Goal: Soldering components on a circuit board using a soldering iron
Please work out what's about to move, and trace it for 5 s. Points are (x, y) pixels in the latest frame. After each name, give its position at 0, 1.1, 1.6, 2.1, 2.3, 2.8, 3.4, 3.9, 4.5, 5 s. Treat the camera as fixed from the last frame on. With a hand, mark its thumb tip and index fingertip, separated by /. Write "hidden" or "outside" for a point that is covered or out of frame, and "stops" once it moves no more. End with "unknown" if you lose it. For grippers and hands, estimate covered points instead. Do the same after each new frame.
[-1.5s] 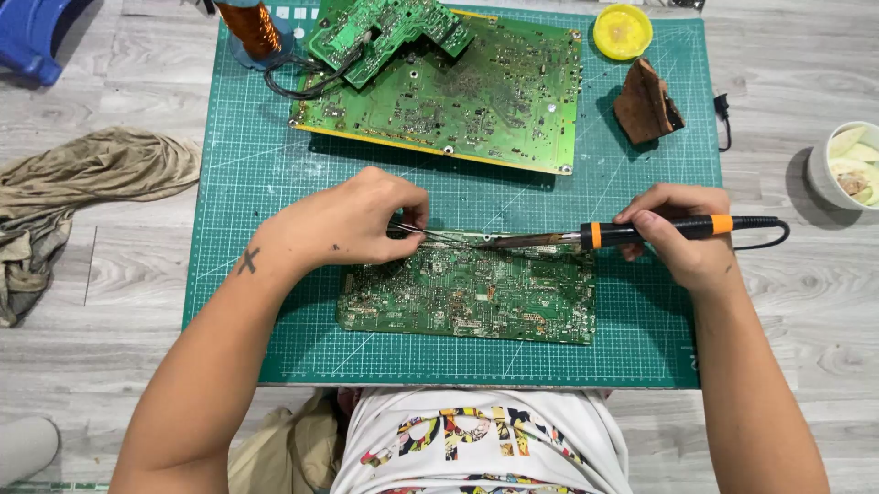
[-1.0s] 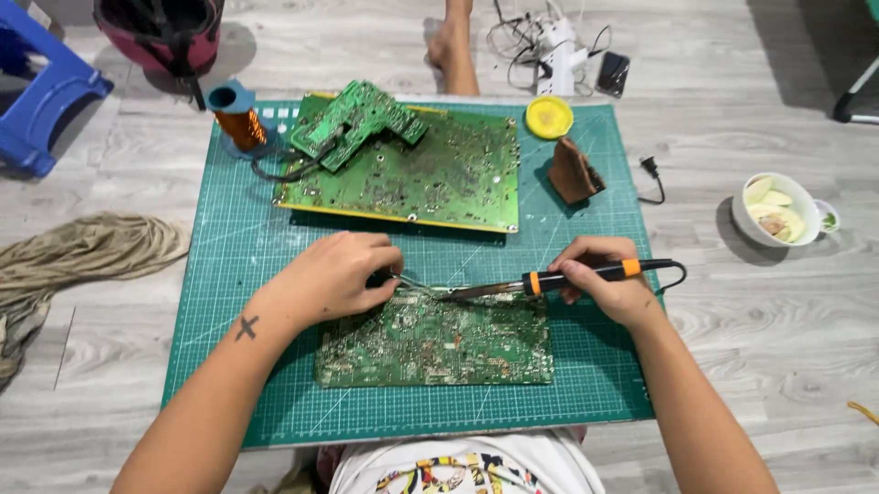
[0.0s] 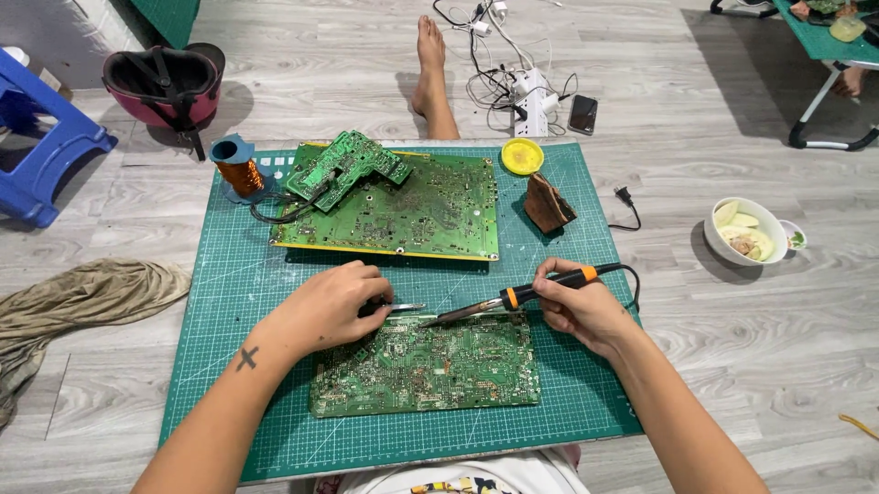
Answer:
black and orange soldering iron: (521, 295) (510, 295) (510, 295) (510, 295) (510, 295) (513, 296) (534, 281) (540, 289) (550, 313) (548, 311)
left hand: (382, 311)/(386, 297) (388, 305)/(382, 299) (389, 307)/(382, 301) (387, 305)/(381, 300) (383, 305)/(380, 295) (378, 311)/(376, 305) (387, 308)/(388, 298) (392, 326)/(400, 315) stops

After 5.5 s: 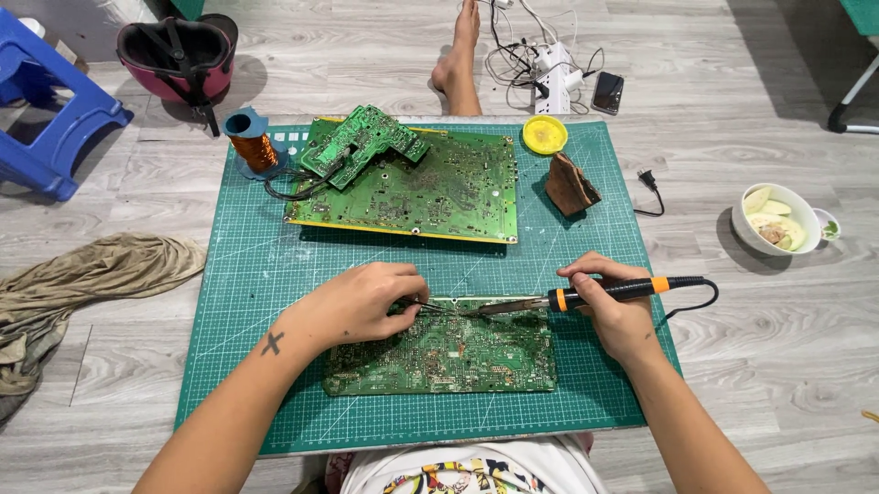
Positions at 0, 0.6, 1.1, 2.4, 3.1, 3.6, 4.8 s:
black and orange soldering iron: (570, 298) (567, 300) (569, 299) (561, 300) (548, 277) (553, 279) (561, 277)
left hand: (415, 309)/(423, 301) (412, 307)/(420, 297) (411, 306)/(421, 296) (414, 307)/(424, 297) (405, 304)/(412, 297) (398, 301)/(409, 291) (414, 302)/(415, 298)
right hand: (574, 272)/(561, 274) (574, 275)/(559, 280) (576, 275)/(563, 279) (565, 276)/(554, 277) (546, 254)/(564, 263) (553, 255)/(573, 267) (563, 257)/(578, 268)

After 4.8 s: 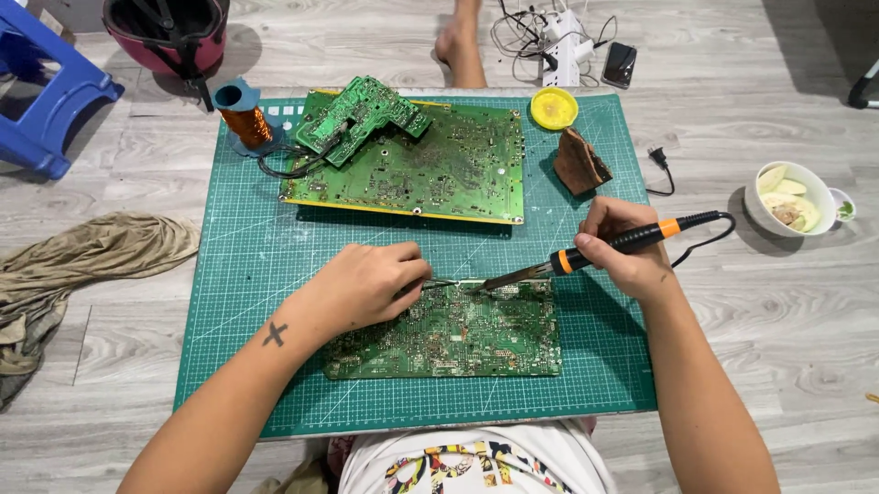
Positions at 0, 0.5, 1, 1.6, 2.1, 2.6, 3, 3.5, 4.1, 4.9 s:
black and orange soldering iron: (573, 258) (575, 258) (581, 260) (608, 250) stops
metal tweezers: (429, 284) (433, 283) (434, 280) (435, 257) (451, 269) (453, 279) (451, 282) (452, 285) (450, 283) (446, 289)
left hand: (419, 281)/(421, 276) (423, 274)/(423, 277) (423, 270)/(425, 273) (429, 262)/(438, 252) (440, 269)/(462, 261) (444, 281)/(466, 276) (447, 286)/(464, 281) (441, 286)/(462, 282) (440, 285)/(462, 284) (438, 293)/(461, 290)
right hand: (575, 237)/(591, 249) (577, 238)/(595, 251) (584, 236)/(599, 248) (622, 227)/(630, 239) (629, 224)/(628, 233) stops

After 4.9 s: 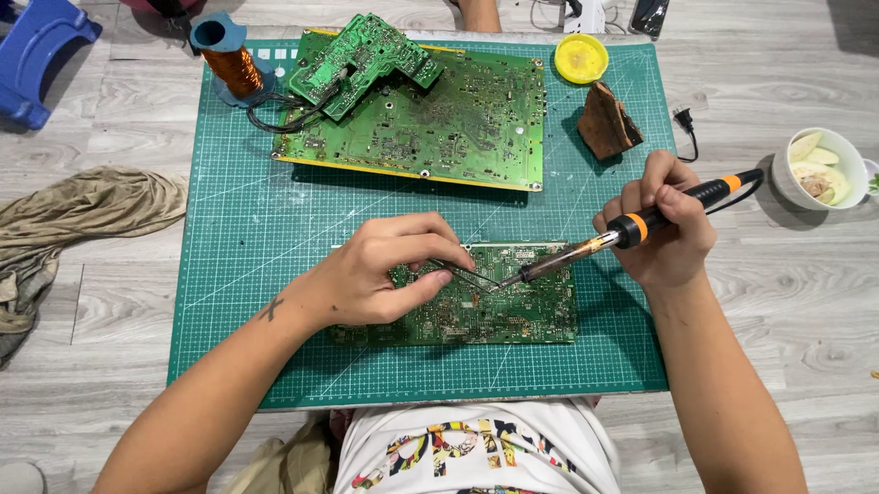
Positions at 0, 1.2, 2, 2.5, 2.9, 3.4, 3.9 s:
metal tweezers: (453, 268) (454, 269) (447, 269) (445, 266) (440, 258) (433, 251) (435, 251)
left hand: (443, 272)/(470, 269) (451, 276)/(461, 274) (455, 276)/(465, 271) (454, 275)/(463, 271) (447, 274)/(456, 266) (443, 263)/(449, 254) (443, 266)/(448, 255)

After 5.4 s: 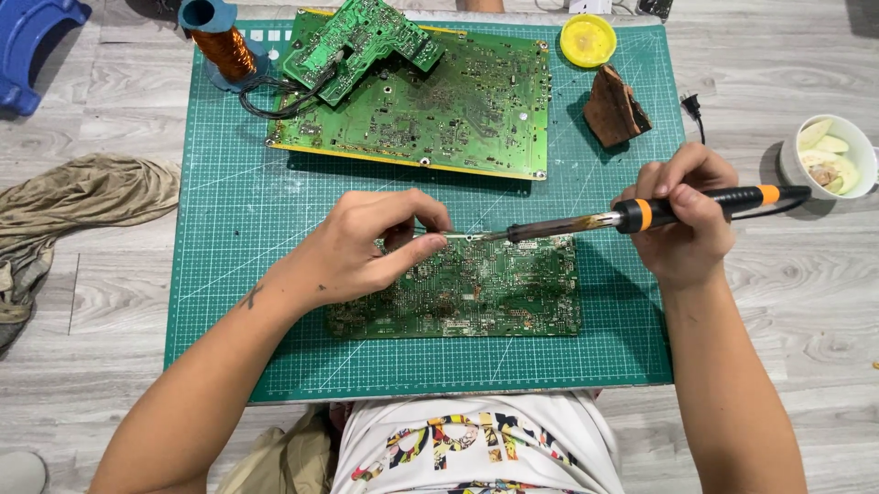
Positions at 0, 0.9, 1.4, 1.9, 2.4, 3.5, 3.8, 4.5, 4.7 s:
black and orange soldering iron: (648, 214) (628, 211) (626, 208) (623, 197) stops
metal tweezers: (439, 235) (427, 208) (433, 205) (437, 197) (438, 185) stops
left hand: (439, 242)/(445, 234) (429, 217)/(431, 204) (426, 210)/(432, 198) (427, 197)/(427, 190) stops
right hand: (677, 199)/(674, 196) (661, 203)/(658, 195) (657, 197)/(654, 192) (658, 186)/(653, 185) stops

